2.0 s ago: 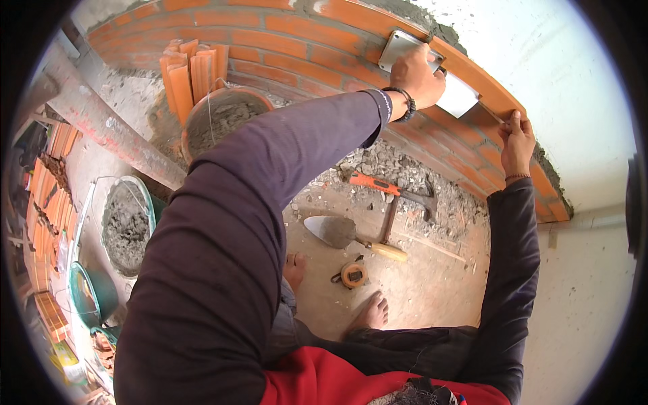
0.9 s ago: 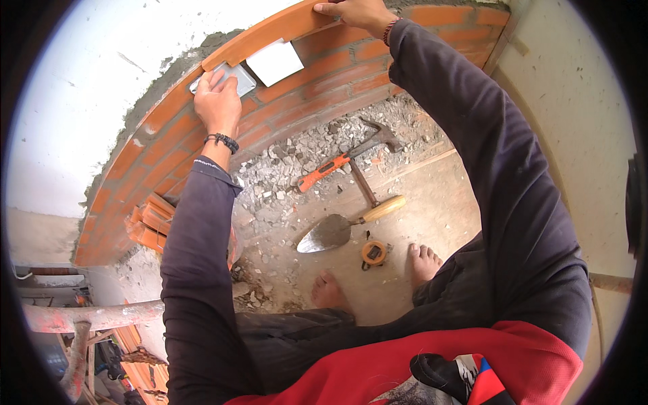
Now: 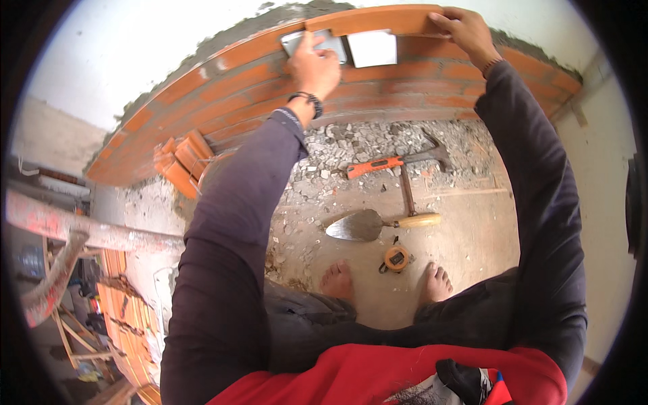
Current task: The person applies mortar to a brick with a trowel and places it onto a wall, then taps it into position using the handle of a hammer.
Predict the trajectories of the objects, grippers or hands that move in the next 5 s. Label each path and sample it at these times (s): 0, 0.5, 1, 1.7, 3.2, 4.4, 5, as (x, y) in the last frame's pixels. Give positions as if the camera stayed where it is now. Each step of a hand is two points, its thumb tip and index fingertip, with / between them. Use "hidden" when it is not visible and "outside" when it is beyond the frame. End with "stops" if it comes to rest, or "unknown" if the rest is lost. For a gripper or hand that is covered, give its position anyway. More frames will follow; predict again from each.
long orange brick: (375, 20) (380, 21) (380, 19) (381, 17) (374, 17) (376, 19) (389, 18)
left hand: (329, 51)/(311, 32) (339, 50)/(321, 37) (340, 48)/(315, 32) (341, 47)/(315, 31) (332, 46)/(320, 36) (337, 45)/(318, 33) (346, 43)/(330, 34)

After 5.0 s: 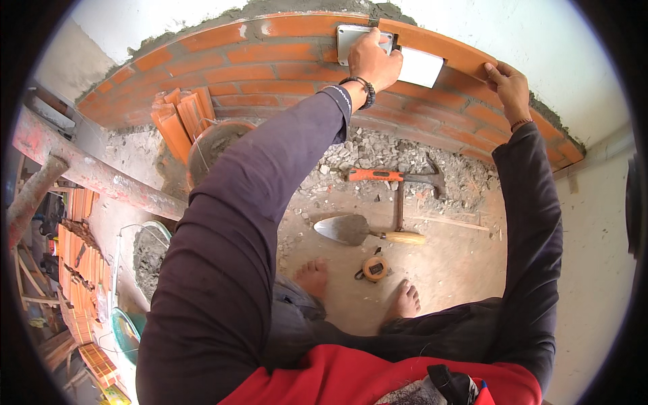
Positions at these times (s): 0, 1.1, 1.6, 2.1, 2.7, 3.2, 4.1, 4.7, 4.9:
long orange brick: (439, 46) (438, 47) (441, 64) (388, 120) (281, 252) (231, 232) (331, 275) (259, 245) (256, 239)
trowel with wooden handle: (362, 232) (362, 232) (362, 232) (362, 232) (362, 232) (361, 231) (261, 130) (258, 139) (258, 139)
left hand: (395, 53)/(381, 39) (397, 56)/(378, 40) (426, 44)/(374, 50) (369, 73)/(364, 84) (306, 244)/(299, 245) (243, 218)/(233, 199) (327, 292)/(323, 280) (257, 236)/(240, 210) (253, 235)/(238, 207)
right hand: (483, 64)/(486, 66) (482, 66)/(484, 67) (495, 86)/(495, 83) (430, 178)/(434, 160) (358, 142)/(356, 141) (387, 243)/(388, 230) (283, 113)/(290, 96) (271, 159)/(275, 150) (261, 162)/(261, 161)

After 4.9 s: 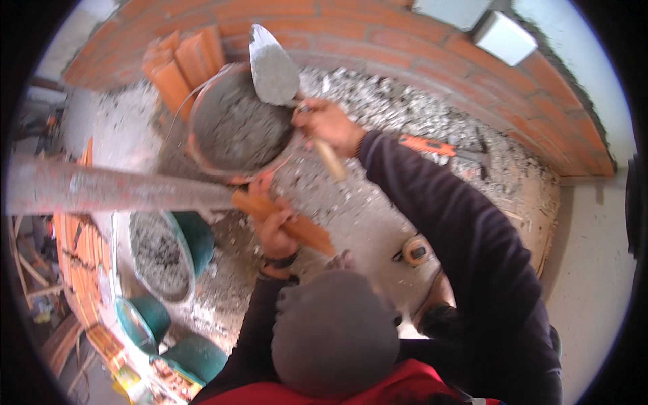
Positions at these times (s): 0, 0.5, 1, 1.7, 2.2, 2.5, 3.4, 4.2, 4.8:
long orange brick: (283, 220) (296, 245) (278, 235) (283, 198) (287, 200) (286, 202) (286, 196) (304, 192) (300, 199)
trowel with wooden handle: (287, 89) (363, 126) (338, 114) (358, 149) (385, 154) (382, 172) (384, 167) (376, 163) (382, 146)
orange bucket of mortar: (246, 124) (317, 153) (315, 153) (332, 153) (334, 153) (334, 154) (335, 148) (343, 152) (354, 156)
left hand: (282, 215)/(258, 177) (315, 260)/(310, 217) (284, 211)/(273, 204) (308, 191)/(288, 183) (322, 192)/(299, 181) (326, 196)/(300, 180) (323, 199)/(297, 176) (331, 192)/(304, 166) (337, 198)/(315, 178)
right hand: (292, 120)/(291, 118) (376, 161)/(375, 159) (391, 116)/(397, 111) (404, 155)/(420, 150) (424, 160)/(437, 154) (416, 182)/(428, 176) (422, 181)/(433, 175) (428, 158)/(440, 158) (421, 143)/(441, 141)

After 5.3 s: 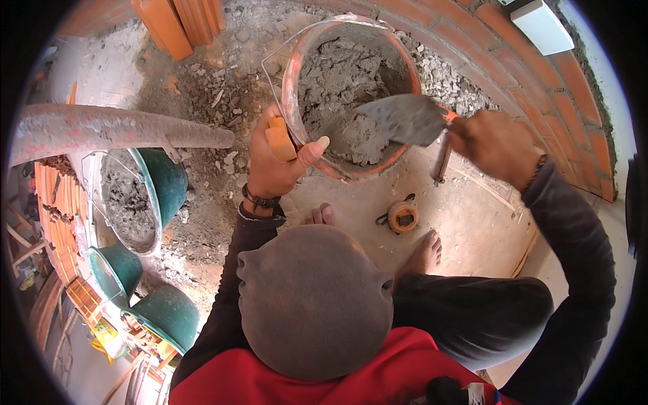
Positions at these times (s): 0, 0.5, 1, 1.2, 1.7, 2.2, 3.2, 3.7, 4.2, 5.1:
trowel with wooden handle: (420, 119) (386, 116) (398, 129) (427, 91) (389, 118) (395, 132) (450, 113) hidden hidden (598, 71)
orange bucket of mortar: (350, 98) (344, 99) (353, 97) (346, 97) (349, 95) (353, 94) (343, 89) (343, 87) (335, 89) (335, 87)
left hand: (328, 141)/(297, 124) (319, 151)/(290, 125) (331, 151)/(301, 125) (328, 149)/(299, 122) (329, 148)/(302, 121) (334, 144)/(303, 114) (303, 137)/(275, 108) (295, 131)/(269, 105) (286, 132)/(259, 105) (286, 130)/(261, 104)
right hand: (454, 133)/(462, 133) (429, 155)/(438, 145) (438, 130)/(453, 130) (465, 103)/(472, 100) (431, 146)/(442, 145) (439, 138)/(451, 143) (502, 148)/(499, 167) unknown

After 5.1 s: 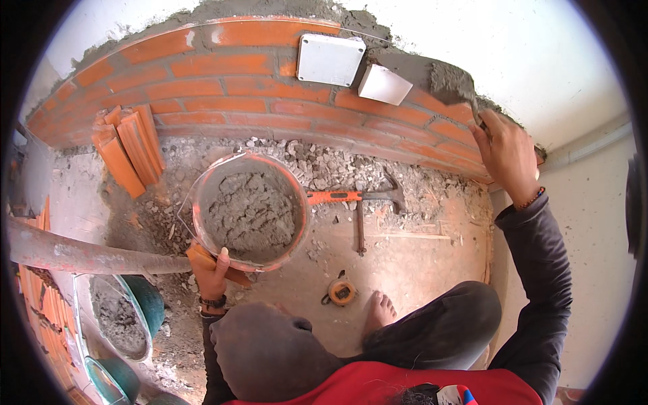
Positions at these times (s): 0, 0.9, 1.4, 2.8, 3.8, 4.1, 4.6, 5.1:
trowel with wooden handle: (443, 81) (462, 108) (452, 97) (439, 117) (449, 97) (355, 155) (297, 211) (303, 227)
left hand: (223, 253)/(203, 235) (221, 253)/(202, 235) (217, 252)/(201, 235) (205, 252)/(192, 232) (206, 257)/(193, 240) (228, 247)/(212, 230) (234, 246)/(218, 239) (231, 251)/(215, 238)
right hand: (476, 126)/(483, 119) (485, 143)/(490, 140) (481, 123)/(483, 123) (451, 149)/(454, 157) (478, 116)/(484, 122) (409, 180)/(414, 169) (326, 200)/(331, 192) (341, 225)/(355, 222)

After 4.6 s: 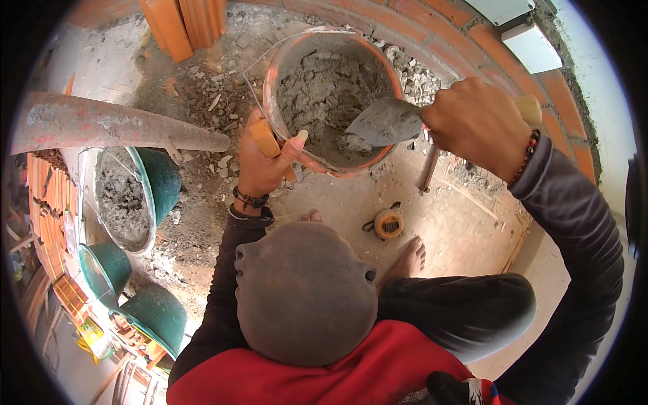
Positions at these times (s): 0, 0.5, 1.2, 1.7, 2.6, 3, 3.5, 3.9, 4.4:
trowel with wooden handle: (400, 122) (394, 141) hidden hidden (586, 79) (565, 77) (563, 57) (571, 70) (573, 77)
left hand: (305, 134)/(283, 121) (292, 140)/(275, 118) (284, 137)/(267, 112) (279, 137)/(262, 108) (279, 136)/(262, 113) (275, 137)/(258, 109) stops
right hand: (440, 125)/(448, 120) (441, 159)/(451, 163) (597, 97)/(602, 97) (604, 96)/(606, 94) (597, 136)/(596, 141) (580, 127)/(580, 138) (591, 101)/(586, 131) (595, 120)/(591, 126) (578, 126)/(586, 117)

